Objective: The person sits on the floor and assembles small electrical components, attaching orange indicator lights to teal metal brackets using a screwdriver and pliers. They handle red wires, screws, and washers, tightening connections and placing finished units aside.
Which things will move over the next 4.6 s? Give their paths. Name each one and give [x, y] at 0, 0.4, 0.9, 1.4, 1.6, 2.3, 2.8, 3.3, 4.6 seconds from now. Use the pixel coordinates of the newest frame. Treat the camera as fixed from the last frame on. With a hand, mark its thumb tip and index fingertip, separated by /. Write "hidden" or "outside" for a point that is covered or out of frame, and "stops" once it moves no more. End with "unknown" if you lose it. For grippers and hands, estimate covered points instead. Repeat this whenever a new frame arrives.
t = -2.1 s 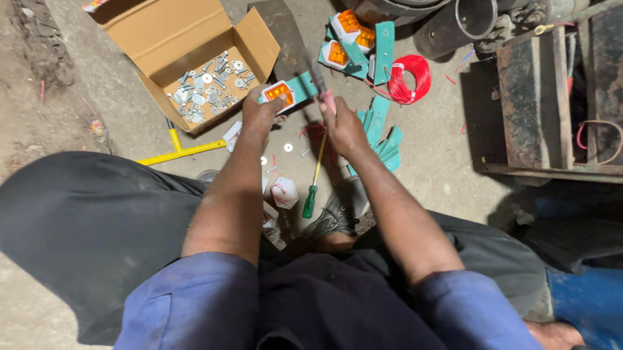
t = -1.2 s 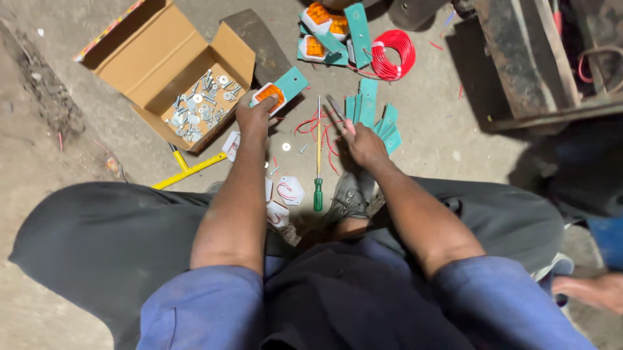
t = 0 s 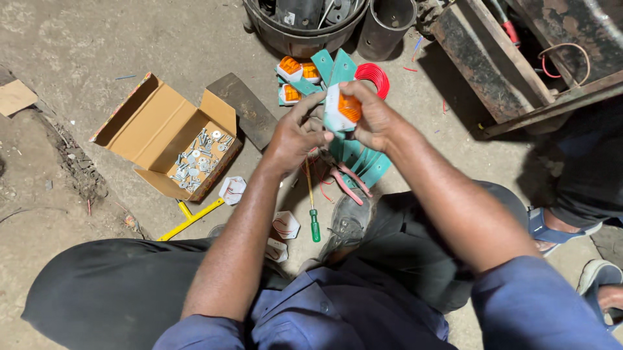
orange indicator light on teal bracket: [343, 103] [364, 100] [374, 74] [382, 49] [366, 57] [352, 73] [347, 71] [341, 72] [327, 79]
screwdriver with green handle and yellow shaft: [310, 190] [310, 190] [310, 190] [306, 179] [276, 194] [297, 160] [292, 158] [295, 168] [271, 160]
left hand: [327, 136]/[323, 98] [307, 122]/[308, 117] [319, 217]/[311, 216] [308, 201]/[291, 201] [260, 212]/[247, 207] [278, 217]/[266, 200] [272, 214]/[258, 193] [268, 206]/[277, 210] [252, 206]/[239, 190]
right hand: [343, 84]/[328, 95] [372, 78]/[356, 81] unknown

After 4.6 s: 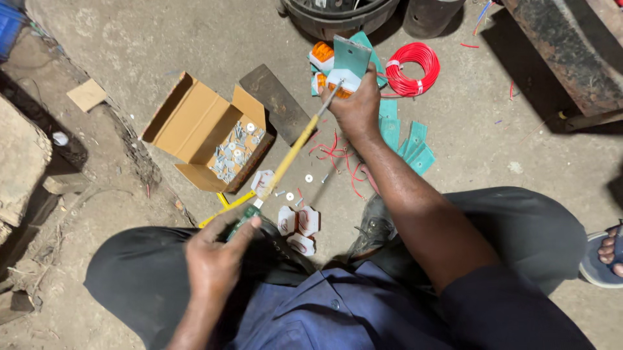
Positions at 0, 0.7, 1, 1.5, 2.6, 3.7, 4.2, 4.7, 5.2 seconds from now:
screwdriver with green handle and yellow shaft: [277, 173] [286, 182] [285, 178] [284, 183] [292, 177] [295, 180] [285, 174] [285, 177] [287, 172]
left hand: [253, 222]/[242, 205] [253, 223]/[256, 214] [257, 222]/[248, 207] [258, 229]/[251, 212] [259, 222]/[259, 213] [268, 218]/[267, 203] [268, 225]/[264, 208] [270, 217]/[269, 195] [271, 215]/[264, 199]

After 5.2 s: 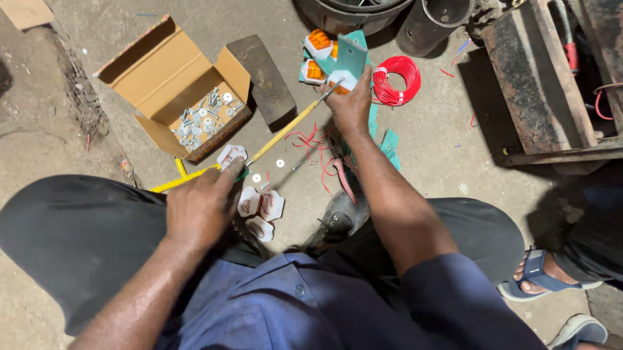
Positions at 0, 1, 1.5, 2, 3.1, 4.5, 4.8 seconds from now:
orange indicator light on teal bracket: [344, 78] [278, 119] [271, 118] [272, 118] [281, 124] [269, 121] [260, 83]
screwdriver with green handle and yellow shaft: [268, 147] [227, 164] [224, 129] [223, 131] [245, 159] [313, 173] [309, 157]
left hand: [243, 187]/[239, 169] [210, 180]/[205, 177] [204, 127]/[208, 125] [203, 143]/[202, 145] [241, 183]/[239, 174] [284, 131]/[260, 118] [273, 108]/[254, 79]
right hand: [320, 85]/[351, 65] [273, 135]/[289, 108] [268, 133]/[281, 110] [261, 131]/[280, 105] [279, 138]/[292, 106] [335, 210]/[340, 191] [341, 204]/[347, 182]

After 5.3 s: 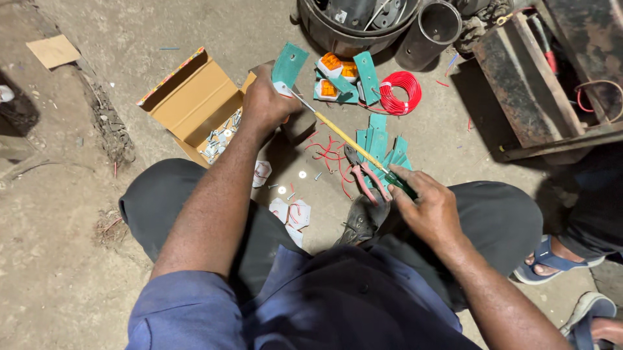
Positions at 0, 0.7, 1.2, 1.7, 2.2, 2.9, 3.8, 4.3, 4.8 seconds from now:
orange indicator light on teal bracket: [285, 82] [278, 78] [277, 81] [275, 83] [276, 86] [271, 92] [263, 84] [256, 70] [257, 75]
screwdriver with green handle and yellow shaft: [352, 144] [345, 128] [344, 125] [342, 126] [341, 128] [326, 140] [329, 132] [318, 125] [321, 134]
left hand: [298, 105]/[277, 74] [291, 102]/[268, 73] [292, 104]/[268, 74] [290, 104]/[266, 76] [289, 107]/[265, 86] [278, 112]/[263, 97] [271, 102]/[254, 84] [264, 86]/[250, 69] [268, 91]/[250, 75]
right hand: [392, 188]/[394, 166] [391, 168]/[385, 148] [392, 161]/[385, 142] [389, 164]/[382, 143] [382, 160]/[383, 141] [362, 164]/[360, 168] [352, 161]/[362, 174] [360, 152]/[359, 166] [359, 154]/[358, 173]

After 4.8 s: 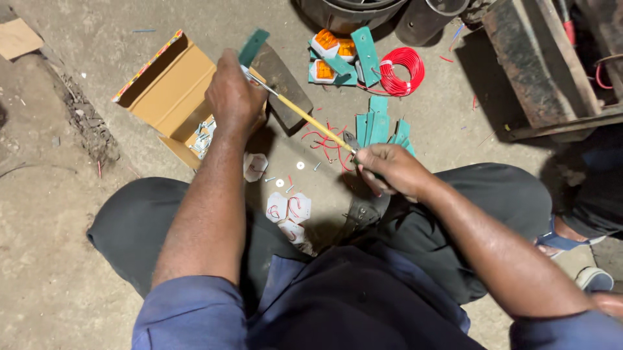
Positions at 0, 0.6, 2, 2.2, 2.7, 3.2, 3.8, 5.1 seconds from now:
orange indicator light on teal bracket: [246, 63] [252, 75] [253, 84] [256, 89] [256, 80] [257, 76] [256, 76] [247, 67]
screwdriver with green handle and yellow shaft: [321, 128] [328, 134] [322, 134] [328, 147] [330, 144] [330, 139] [333, 142] [336, 119]
left hand: [260, 80]/[238, 63] [265, 99]/[244, 65] [257, 107]/[246, 86] [259, 105]/[248, 85] [259, 99]/[248, 78] [264, 98]/[249, 73] [266, 97]/[247, 72] [263, 89]/[238, 63]
right hand: [364, 149]/[363, 168] [359, 163]/[364, 173] [353, 157]/[357, 172] [360, 157]/[354, 183] [362, 156]/[358, 180] [357, 159]/[355, 170] [358, 158]/[352, 175] [362, 152]/[360, 134]

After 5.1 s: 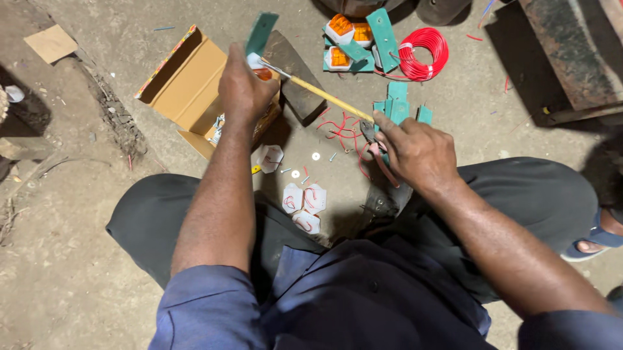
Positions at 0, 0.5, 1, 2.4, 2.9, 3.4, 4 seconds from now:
orange indicator light on teal bracket: [256, 56] [257, 62] [258, 64] [367, 79] [354, 135] [342, 103] [246, 51]
screwdriver with green handle and yellow shaft: [346, 106] [342, 109] [341, 116] [419, 77] [383, 71] [392, 66] [329, 114]
left hand: [273, 79]/[247, 53] [271, 83]/[247, 58] [271, 87]/[249, 64] [358, 118]/[348, 69] [335, 98]/[336, 74] [348, 133]/[339, 92] [270, 64]/[237, 48]
right hand: [373, 140]/[371, 121] [376, 148]/[376, 127] [374, 146]/[369, 128] [394, 102]/[385, 95] [384, 120]/[371, 107] [381, 117]/[383, 94] [369, 159]/[366, 137]

